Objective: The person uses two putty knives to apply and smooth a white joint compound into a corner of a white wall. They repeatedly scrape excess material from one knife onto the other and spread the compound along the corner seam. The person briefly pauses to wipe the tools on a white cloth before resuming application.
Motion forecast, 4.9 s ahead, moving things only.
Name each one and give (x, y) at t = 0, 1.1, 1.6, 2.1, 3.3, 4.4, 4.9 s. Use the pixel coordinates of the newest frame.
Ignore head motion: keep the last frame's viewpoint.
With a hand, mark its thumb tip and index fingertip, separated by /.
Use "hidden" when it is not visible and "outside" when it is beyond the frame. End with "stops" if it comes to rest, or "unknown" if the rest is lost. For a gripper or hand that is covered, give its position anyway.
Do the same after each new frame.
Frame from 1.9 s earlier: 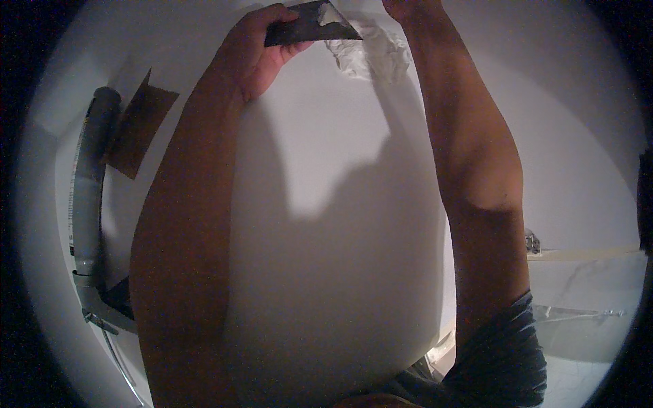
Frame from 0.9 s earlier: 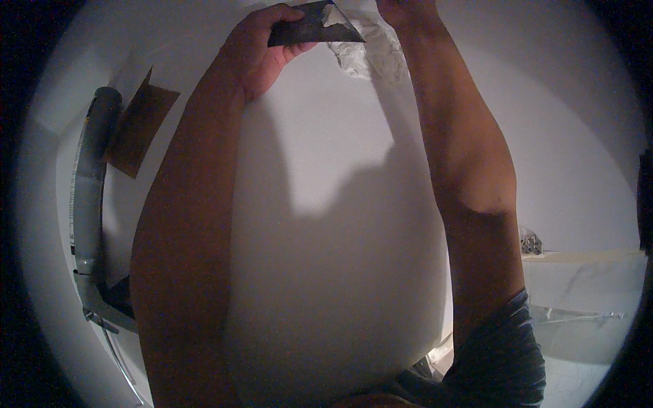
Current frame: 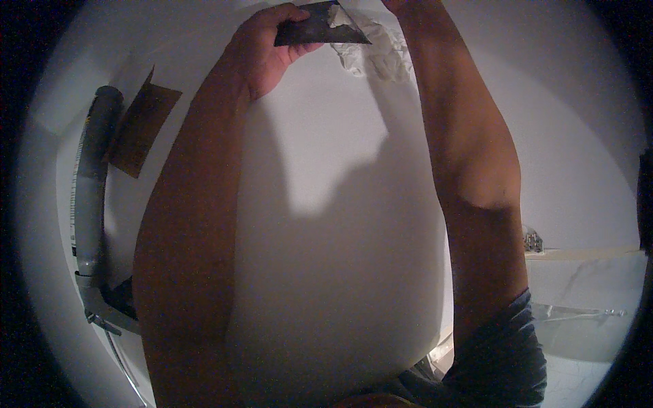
dark metal putty scraper with compound: (320, 27) (332, 23) (297, 6) (319, 6) (309, 12) (304, 14) (302, 14)
shiny metal putty scraper: hidden hidden outside (428, 9) outside hidden hidden
left hand: (289, 10)/(298, 12) (297, 7)/(308, 9) outside outside outside (283, 1)/(288, 1) (282, 2)/(286, 4)
right hand: outside outside outside (444, 12)/outside outside outside outside

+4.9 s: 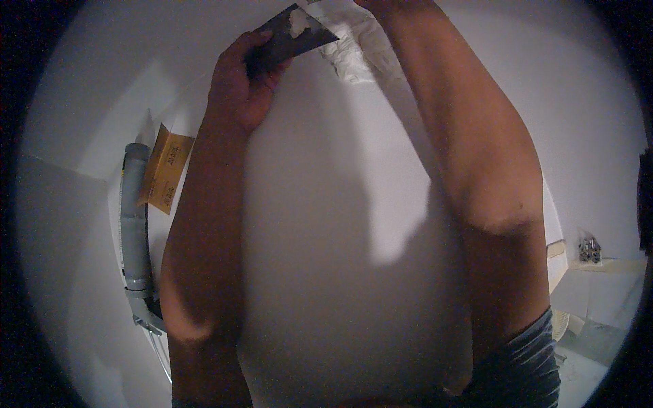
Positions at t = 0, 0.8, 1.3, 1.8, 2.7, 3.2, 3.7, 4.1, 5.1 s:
dark metal putty scraper with compound: (289, 39) (290, 40) (293, 37) (290, 38) (246, 49) (249, 49) (269, 40) (282, 30) (259, 45)
left hand: (262, 35)/(270, 33) (262, 35)/(272, 32) (264, 33)/(273, 30) (260, 33)/(269, 28) (223, 47)/(239, 39) (227, 45)/(244, 36) (246, 35)/(260, 29) (258, 23)/(271, 19) (240, 42)/(255, 33)

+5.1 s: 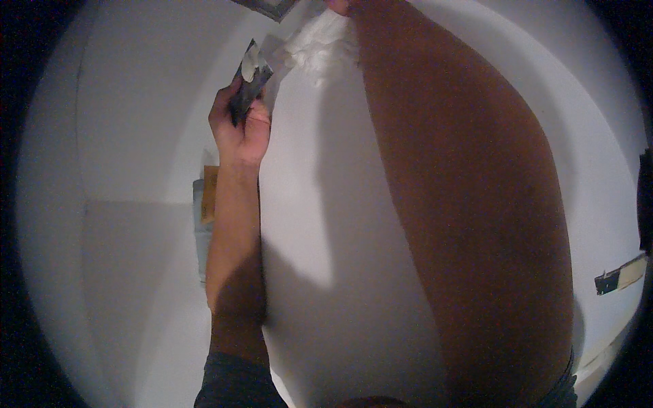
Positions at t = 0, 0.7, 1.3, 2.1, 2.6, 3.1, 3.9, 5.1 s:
dark metal putty scraper with compound: (251, 80) (229, 126) (246, 83) (230, 71) (231, 75) (247, 63) (238, 65) hidden
shiny metal putty scraper: hidden hidden (256, 15) outside (265, 26) outside outside hidden
left hand: (234, 85)/(243, 72) (210, 133)/(218, 120) (229, 83)/(237, 70) (213, 86)/(220, 73) (204, 74)/(205, 49) (223, 69)/(230, 48) (217, 73)/(220, 59) (243, 72)/(249, 71)
right hand: outside outside (231, 1)/(226, 17) outside (276, 27)/(258, 13) outside outside (279, 3)/(251, 27)

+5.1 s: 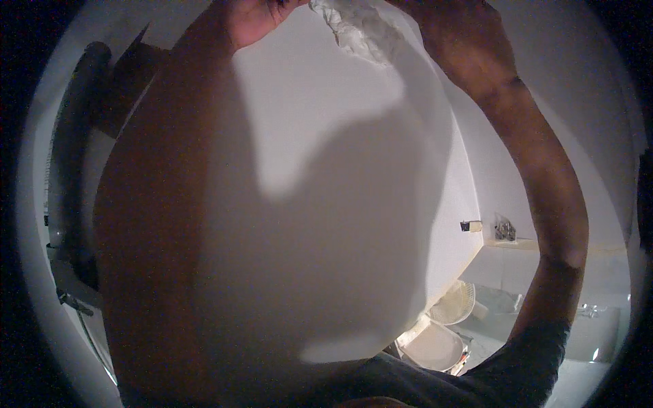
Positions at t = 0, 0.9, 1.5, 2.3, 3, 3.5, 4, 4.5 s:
dark metal putty scraper with compound: hidden hidden (314, 218) (310, 253) (325, 313) (312, 338) (326, 337) (321, 332)
shiny metal putty scraper: hidden hidden (406, 299) (373, 299) (414, 350) (378, 267) (407, 275) (424, 327)
left hand: outside outside (328, 195)/(344, 161) (294, 278)/(291, 254) (306, 337)/(316, 293) (295, 348)/(298, 317) (312, 347)/(316, 319) (318, 341)/(311, 308)
right hand: (422, 8)/outside (454, 218)/(447, 183) (425, 293)/(388, 260) (405, 293)/(385, 279) (389, 355)/(420, 358) (388, 282)/(359, 287) (402, 285)/(377, 309) (433, 317)/(419, 347)

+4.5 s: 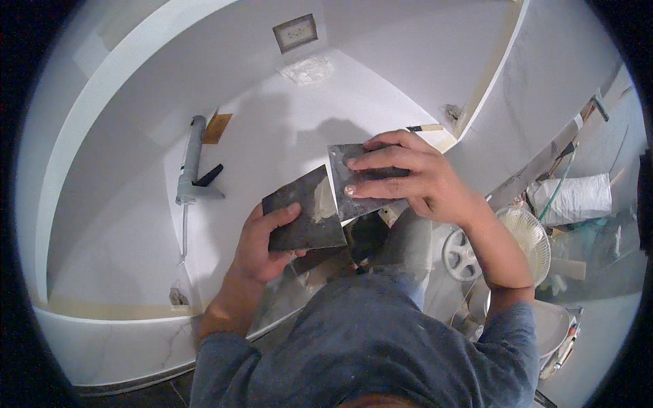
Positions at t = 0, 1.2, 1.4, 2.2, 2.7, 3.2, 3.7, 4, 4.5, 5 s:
dark metal putty scraper with compound: (304, 211) (259, 107) (256, 101) (258, 107) (259, 107) (250, 110) stops
shiny metal putty scraper: (362, 178) (288, 54) hidden hidden hidden hidden hidden hidden hidden hidden
left hand: (291, 204)/(297, 195) (247, 102)/(254, 100) (245, 97)/(250, 95) (247, 101)/(253, 99) (248, 99)/(253, 97) (240, 103)/(246, 101) stops
right hand: (392, 185)/(354, 190) (306, 39)/(301, 37) (296, 34)/(296, 32) (291, 26)/(293, 25) (291, 22)/(291, 20) (292, 19)/(293, 18) (290, 16)/(291, 15) (287, 17)/(289, 16) (283, 23)/(285, 23) (284, 25)/(287, 24)

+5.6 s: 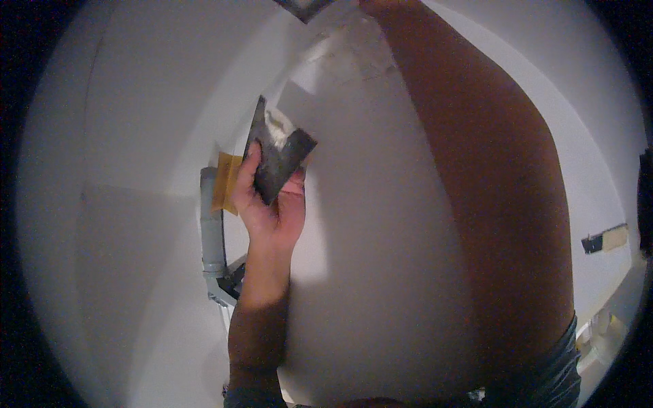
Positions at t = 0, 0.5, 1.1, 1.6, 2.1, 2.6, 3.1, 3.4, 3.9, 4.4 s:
dark metal putty scraper with compound: (278, 147) (267, 132) (294, 125) (305, 129) (286, 133) (287, 135) (292, 135) (295, 133) (292, 138) (298, 134)
shiny metal putty scraper: hidden (256, 107) (332, 70) (342, 88) hidden hidden hidden hidden hidden hidden
left hand: (249, 153)/(262, 135) (246, 143)/(255, 125) (263, 137)/(276, 118) (274, 135)/(287, 119) (268, 144)/(270, 129) (260, 143)/(268, 131) (265, 145)/(273, 128) (265, 140)/(275, 125) (260, 147)/(271, 131) (265, 141)/(276, 126)
right hand: outside (276, 111)/(221, 82) (360, 48)/(309, 68) (372, 77)/(332, 99) outside outside outside outside outside outside

